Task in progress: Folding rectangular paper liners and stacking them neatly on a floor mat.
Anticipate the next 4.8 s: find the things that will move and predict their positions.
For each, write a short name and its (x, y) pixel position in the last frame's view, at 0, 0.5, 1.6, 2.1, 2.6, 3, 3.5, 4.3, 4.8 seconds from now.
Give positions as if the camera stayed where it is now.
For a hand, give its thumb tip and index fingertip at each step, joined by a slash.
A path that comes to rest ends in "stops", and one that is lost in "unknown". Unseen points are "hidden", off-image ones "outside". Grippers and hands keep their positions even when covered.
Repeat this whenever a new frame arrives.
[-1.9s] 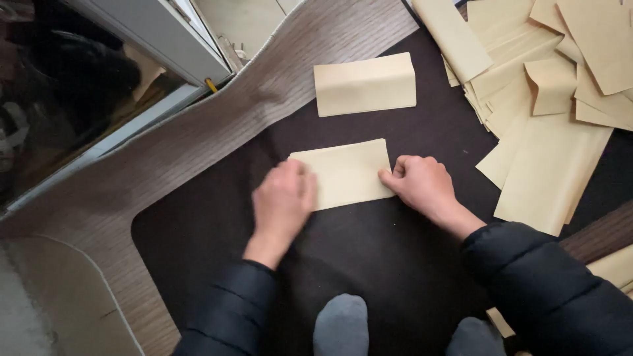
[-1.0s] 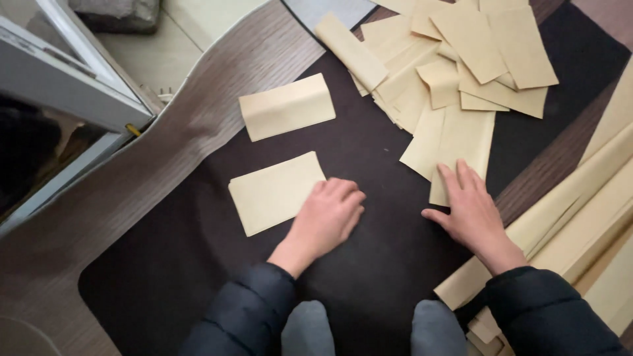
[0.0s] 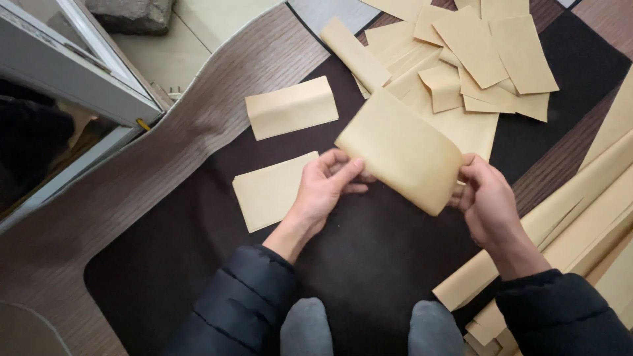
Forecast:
tan rectangular paper liner: (399, 150) (378, 243) (381, 232) (380, 235) (379, 235) (380, 232) (368, 203) (297, 99) (300, 100)
left hand: (358, 163)/(361, 161) (385, 207)/(379, 212) (361, 206)/(367, 207) (357, 221)/(356, 214) (338, 223)/(342, 213) (336, 220)/(347, 199) (320, 185)/(321, 190) (257, 81)/(244, 56) (285, 89)/(278, 75)
right hand: (466, 169)/(451, 170) (397, 200)/(392, 189) (400, 217)/(392, 203) (404, 216)/(401, 217) (415, 219)/(414, 216) (418, 217)/(418, 206) (413, 170)/(413, 176) (371, 193)/(368, 160) (370, 194)/(366, 160)

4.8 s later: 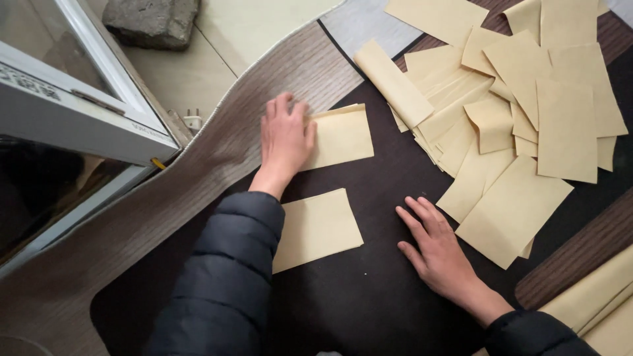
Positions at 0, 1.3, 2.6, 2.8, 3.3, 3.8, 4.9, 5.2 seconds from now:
tan rectangular paper liner: (326, 137) (299, 251) (297, 243) (292, 243) (300, 244) stops
tan rectangular paper liner: (514, 211) (514, 211) (514, 211) (514, 211) (514, 211) (514, 211) (505, 222) (428, 234)
left hand: (310, 125)/(303, 109) (283, 227)/(289, 221) (297, 218)/(295, 207) (328, 245)/(323, 215) (300, 259)/(293, 223) (293, 262)/(288, 227) (433, 255)/(413, 210) (380, 235)/(371, 226)
right hand: (400, 246)/(398, 208) (372, 250)/(367, 224) (333, 248)/(323, 214) (330, 248)/(324, 213) (334, 250)/(321, 213) (479, 229)/(489, 207) (569, 231)/(557, 224) (506, 229)/(480, 230)

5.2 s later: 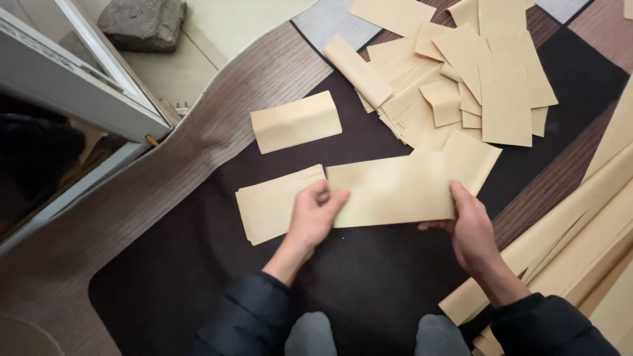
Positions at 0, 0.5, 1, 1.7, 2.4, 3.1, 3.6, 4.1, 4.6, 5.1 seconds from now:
tan rectangular paper liner: (391, 190) (328, 222) (285, 204) (283, 201) (283, 201) (290, 204) (286, 203) (283, 206) (284, 208) (293, 206)
left hand: (350, 193)/(343, 189) (290, 229)/(281, 234) (254, 216)/(245, 228) (299, 228)/(280, 168) (309, 219)/(285, 158) (249, 217)/(222, 202) (266, 240)/(268, 173) (270, 238)/(243, 176) (246, 226)/(223, 213) (275, 182)/(280, 155)
right hand: (454, 180)/(436, 186) (374, 217)/(375, 224) (331, 199)/(337, 206) (342, 188)/(347, 210) (357, 194)/(356, 198) (344, 186)/(349, 176) (340, 188)/(345, 174) (338, 181)/(342, 171) (334, 170)/(339, 169) (362, 215)/(356, 226)

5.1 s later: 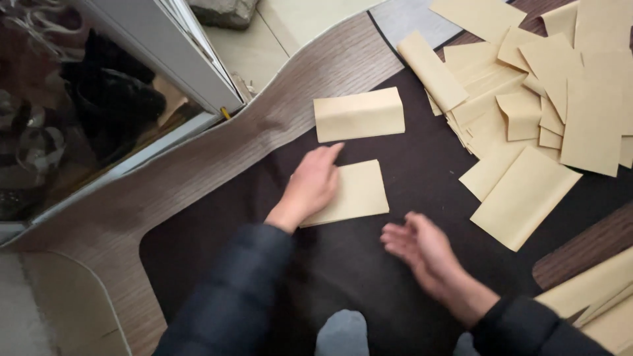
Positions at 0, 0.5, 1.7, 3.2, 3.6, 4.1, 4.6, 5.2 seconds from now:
tan rectangular paper liner: (525, 198) (525, 198) (525, 198) (512, 207) (502, 248) (474, 239) (474, 238) (479, 238)
left hand: (331, 172)/(339, 146) (349, 172)/(364, 142) (350, 153)/(364, 126) (477, 177)/(483, 175) (483, 216)/(482, 214) (457, 210)/(456, 208) (468, 204)/(467, 206) (458, 198)/(450, 199)
right hand: (414, 218)/(406, 229) (396, 223)/(383, 222) (535, 180)/(556, 175) (527, 181)/(520, 188) (516, 222)/(508, 224) (502, 229)/(504, 227) (500, 227)/(504, 226) (516, 234)/(524, 235)

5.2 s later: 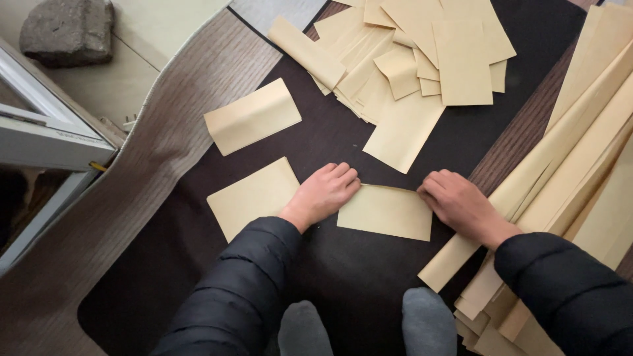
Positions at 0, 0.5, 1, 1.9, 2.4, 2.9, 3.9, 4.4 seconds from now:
tan rectangular paper liner: (386, 212) (388, 212) (386, 214) (350, 172) (235, 122) (249, 194) (254, 210) (252, 206)
left hand: (355, 182)/(350, 184) (392, 189)/(396, 183) (359, 192)/(355, 191) (300, 171)/(298, 174) (187, 133)/(190, 139) (197, 207)/(200, 212) (214, 224)/(198, 227) (242, 223)/(241, 215)
right hand: (421, 195)/(427, 193) (427, 198)/(435, 197) (427, 198)/(438, 199) (389, 153)/(388, 156) (351, 175)/(348, 174) (322, 190)/(315, 176) (283, 218)/(272, 201) (291, 212)/(279, 188)

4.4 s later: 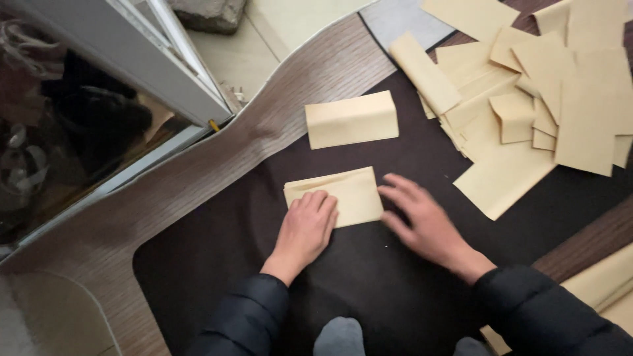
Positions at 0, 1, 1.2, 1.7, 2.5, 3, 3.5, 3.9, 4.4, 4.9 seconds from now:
tan rectangular paper liner: (504, 178) (457, 193) (454, 200) (469, 244) (457, 252) (457, 251) (457, 249) (458, 251) (460, 252) (458, 242)
left hand: (336, 212)/(334, 204) (453, 227)/(484, 194) (455, 220)/(463, 212) (443, 221)/(433, 187) (460, 217)/(457, 222) (448, 210)/(442, 212) (487, 224)/(488, 225) (491, 223)/(484, 222) (465, 218)/(450, 214) (454, 215)/(445, 214)
right hand: (385, 217)/(380, 190) (454, 219)/(461, 226) (479, 223)/(478, 204) (499, 238)/(495, 242) (495, 236)/(500, 234) (517, 242)/(524, 241) (512, 243)/(522, 242) (495, 232)/(500, 232) (517, 241)/(527, 243) (507, 235)/(515, 224)

